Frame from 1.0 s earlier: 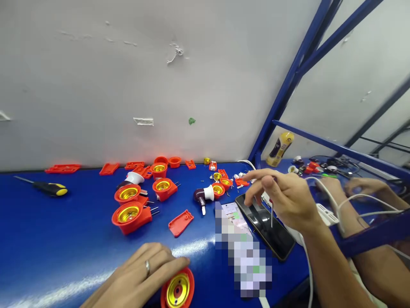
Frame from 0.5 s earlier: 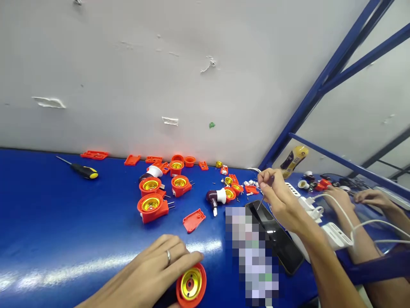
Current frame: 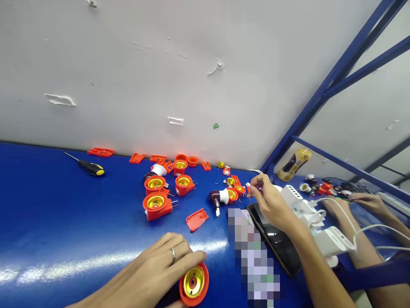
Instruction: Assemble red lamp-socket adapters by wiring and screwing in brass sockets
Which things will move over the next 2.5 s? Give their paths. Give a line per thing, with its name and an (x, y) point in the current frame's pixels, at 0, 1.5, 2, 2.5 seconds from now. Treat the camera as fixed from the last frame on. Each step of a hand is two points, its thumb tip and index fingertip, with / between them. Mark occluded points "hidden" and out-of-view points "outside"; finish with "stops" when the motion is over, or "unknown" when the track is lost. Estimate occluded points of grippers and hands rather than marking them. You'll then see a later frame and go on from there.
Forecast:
red lamp socket with brass insert: (193, 282) (189, 290) stops
left hand: (166, 288)/(203, 259) (186, 289)/(199, 268) (184, 279)/(185, 290) (184, 272)/(184, 280)
right hand: (251, 185)/(252, 186) (267, 279)/(281, 291) unknown

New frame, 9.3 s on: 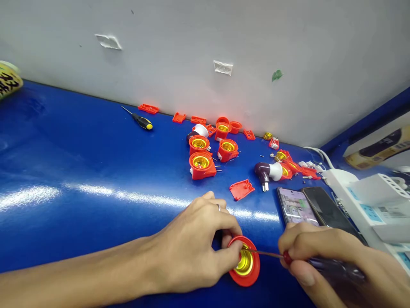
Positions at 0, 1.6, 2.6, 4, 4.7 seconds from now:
red lamp socket with brass insert: (243, 261) (237, 255) (237, 252) (226, 233) (225, 235)
screwdriver with clear red handle: (307, 264) (300, 267) (304, 266) (400, 168) (356, 178)
left hand: (236, 242)/(234, 254) (227, 231)/(225, 249) (227, 233)/(222, 245) (221, 215)/(215, 229) (222, 217)/(214, 229)
right hand: (287, 258)/(288, 255) (271, 267)/(276, 265) (278, 269)/(276, 271) (386, 160)/(381, 171) (333, 167)/(333, 175)

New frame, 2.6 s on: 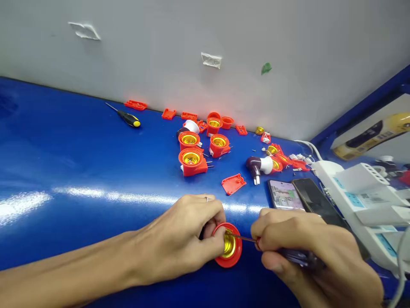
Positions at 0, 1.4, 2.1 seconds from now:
red lamp socket with brass insert: (227, 245) (217, 227) (216, 229)
screwdriver with clear red handle: (285, 252) (377, 157) (339, 168)
left hand: (217, 227)/(213, 239) (212, 211)/(206, 224) (213, 212)/(205, 224)
right hand: (260, 257)/(260, 259) (364, 150)/(361, 160) (319, 158)/(320, 167)

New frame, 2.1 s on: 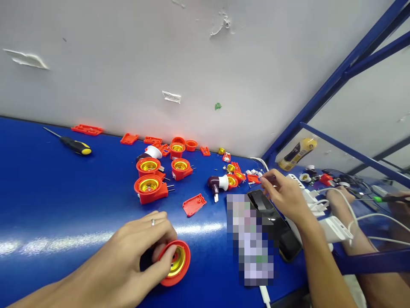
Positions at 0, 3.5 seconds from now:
screwdriver with clear red handle: (274, 184) (208, 293)
left hand: (171, 243)/(162, 259) (168, 255)/(161, 265)
right hand: (261, 177)/(263, 183) outside/(173, 275)

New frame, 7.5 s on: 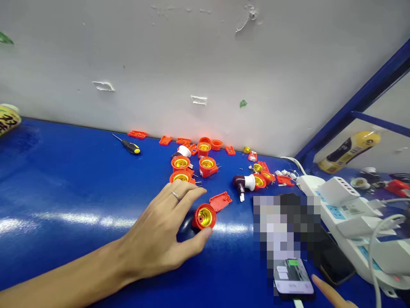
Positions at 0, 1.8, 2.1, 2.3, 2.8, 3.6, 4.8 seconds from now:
red lamp socket with brass insert: (204, 217) (201, 201) stops
red plastic cover plate: (220, 201) (241, 220) (235, 218) stops
small white plastic switch part: hidden hidden hidden hidden (222, 230) (231, 229) (231, 234)
left hand: (203, 218)/(207, 194) (235, 230)/(247, 230) (231, 228)/(244, 227) (230, 232)/(238, 235) (228, 237)/(234, 237) (219, 225)/(231, 235) (222, 229)/(231, 241)

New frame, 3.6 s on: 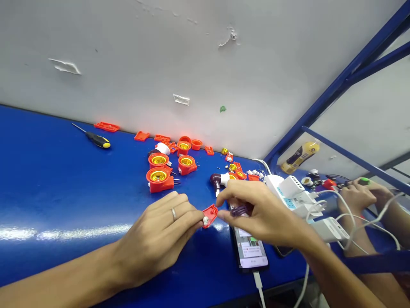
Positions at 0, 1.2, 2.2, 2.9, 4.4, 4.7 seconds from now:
screwdriver with clear red handle: (241, 210) hidden hidden hidden (248, 234) (243, 227)
small white plastic switch part: (206, 220) (205, 224) (206, 223) (206, 223) (204, 231) (202, 229)
left hand: (195, 217)/(205, 224) (197, 221)/(205, 231) (197, 219)/(204, 230) (197, 219)/(203, 232) (196, 229)/(197, 245) (197, 228)/(195, 244)
right hand: (224, 207)/(222, 205) (265, 193)/(266, 185) (266, 191)/(267, 184) (266, 201)/(267, 193) (225, 229)/(229, 240) (221, 218)/(226, 233)

